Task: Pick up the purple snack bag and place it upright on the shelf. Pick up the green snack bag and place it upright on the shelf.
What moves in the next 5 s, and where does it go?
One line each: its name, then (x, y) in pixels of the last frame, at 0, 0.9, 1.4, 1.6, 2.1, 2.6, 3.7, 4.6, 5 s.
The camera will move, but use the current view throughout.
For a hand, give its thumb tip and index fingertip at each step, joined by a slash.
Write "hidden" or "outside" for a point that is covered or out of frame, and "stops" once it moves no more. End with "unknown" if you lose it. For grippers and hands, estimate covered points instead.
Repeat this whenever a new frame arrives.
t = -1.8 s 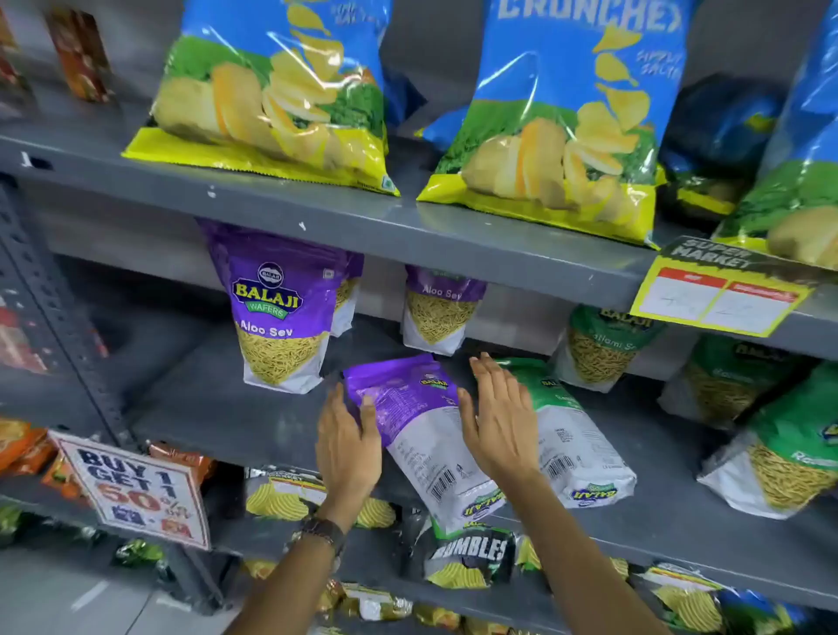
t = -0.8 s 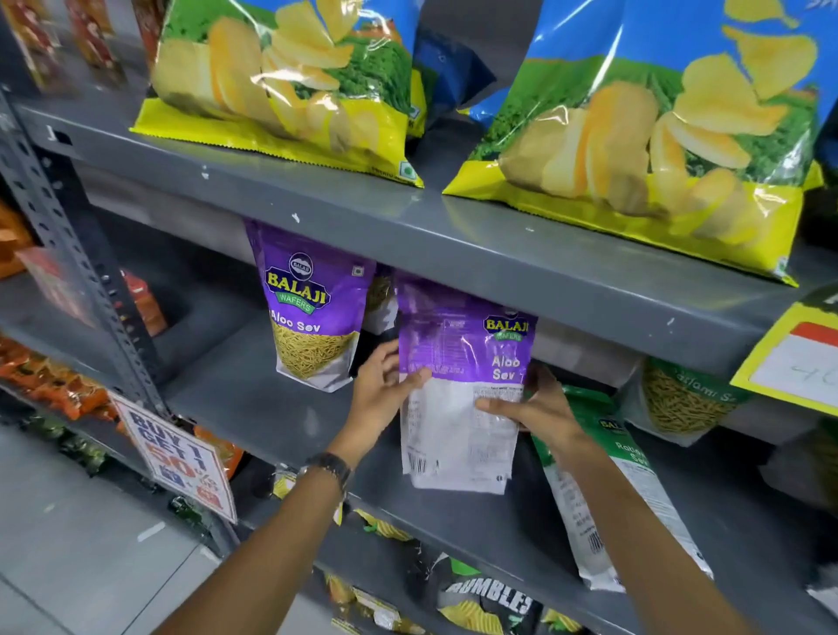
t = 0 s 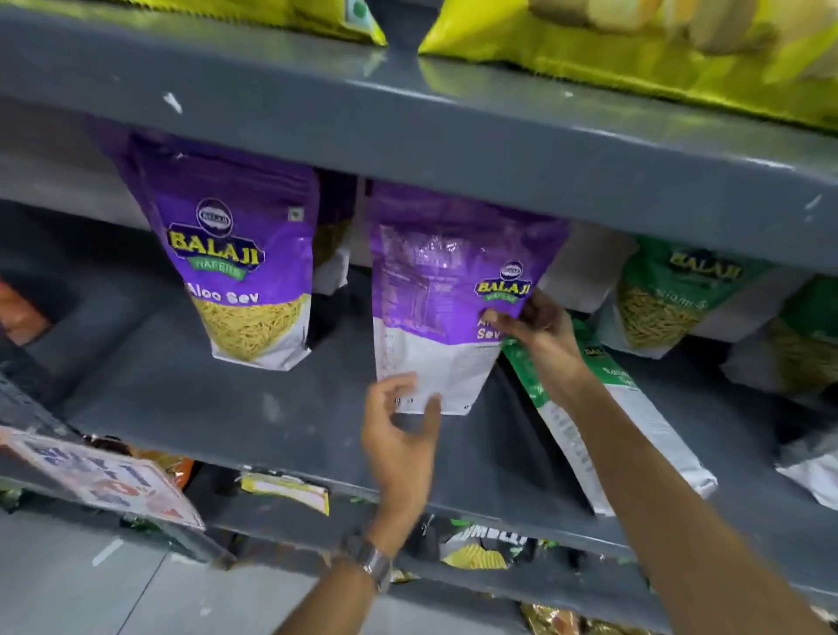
purple Balaji Aloo Sev bag: (452, 299) (448, 297) (445, 292) (447, 290) (447, 288) (438, 314) stops
green Balaji Ratlami Sev bag: (615, 416) (615, 416) (615, 416) (615, 416) (615, 416) (615, 416) (690, 377) (792, 399) (745, 393)
left hand: (440, 395)/(413, 375) (433, 367)/(392, 311) (383, 350)/(380, 318) (426, 361)/(387, 315) (418, 361)/(391, 309) (430, 396)/(408, 378) (649, 407)/(633, 364) (833, 522)/(685, 401) (752, 456)/(676, 389)
right hand: (482, 324)/(490, 293) (483, 316)/(525, 277) (470, 337)/(490, 317) (470, 337)/(490, 312) (470, 340)/(493, 324) (551, 349)/(571, 330) (703, 440)/(740, 411) (798, 426)/outside (809, 402)/outside

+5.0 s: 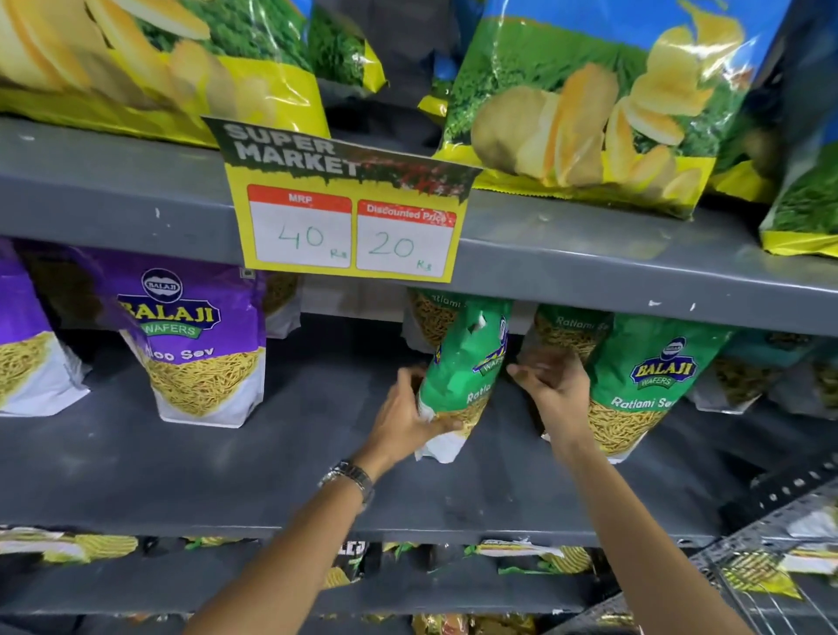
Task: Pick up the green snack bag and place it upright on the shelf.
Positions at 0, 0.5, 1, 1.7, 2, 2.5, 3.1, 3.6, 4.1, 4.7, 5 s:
green Balaji Ratlami Sev bag: (463, 373) (460, 360) (467, 359) (468, 364) (468, 364) (468, 364) (468, 364) (468, 364) (468, 360) (497, 412) (502, 418)
green Balaji Ratlami Sev bag: (648, 382) (648, 382) (648, 382) (648, 382) (648, 382) (652, 392) (701, 433) stops
left hand: (466, 426)/(428, 378) (428, 406)/(396, 352) (447, 388)/(410, 356) (474, 422)/(434, 390) (595, 411)/(570, 386) (594, 399)/(581, 387) (627, 451)/(610, 434) (540, 463)/(544, 438) (444, 402)/(417, 369) (450, 470)/(420, 428) (457, 484)/(424, 437)
right hand: (508, 373)/(530, 354) (487, 379)/(504, 353) (486, 375)/(511, 353) (616, 394)/(642, 386) (699, 395)/(707, 388) (676, 411)/(677, 396) (724, 464)/(718, 451) (636, 489)/(649, 475) (480, 407)/(490, 385) (511, 479)/(516, 449) (517, 488)/(518, 456)

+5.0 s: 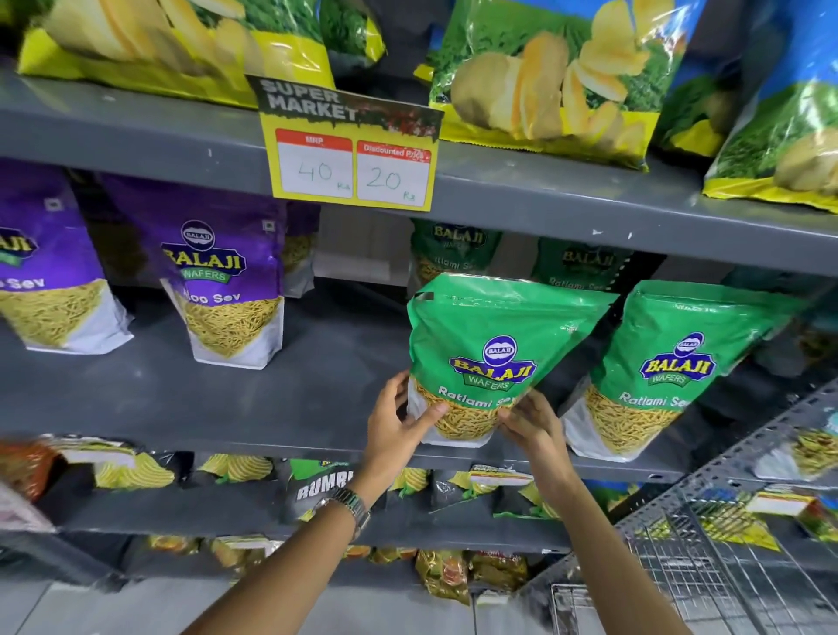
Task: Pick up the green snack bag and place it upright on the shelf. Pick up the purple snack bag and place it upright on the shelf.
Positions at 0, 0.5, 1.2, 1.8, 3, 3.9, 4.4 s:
purple Balaji Aloo Sev bag: (213, 272) (213, 272) (221, 272) (207, 298) (197, 310) stops
green Balaji Ratlami Sev bag: (490, 359) (483, 385) stops
purple Balaji Aloo Sev bag: (46, 262) (46, 262) (46, 262) (46, 262) (46, 262) outside outside
left hand: (447, 409)/(421, 373) (423, 404)/(394, 365) (173, 305)/(171, 292) (167, 344)/(166, 338) (43, 339)/(34, 329) outside outside
right hand: (500, 414)/(504, 392) (504, 434)/(530, 417) (251, 307)/(258, 298) (252, 343)/(249, 337) (94, 423)/(101, 410) (57, 291)/(62, 290) (23, 325)/(16, 326)

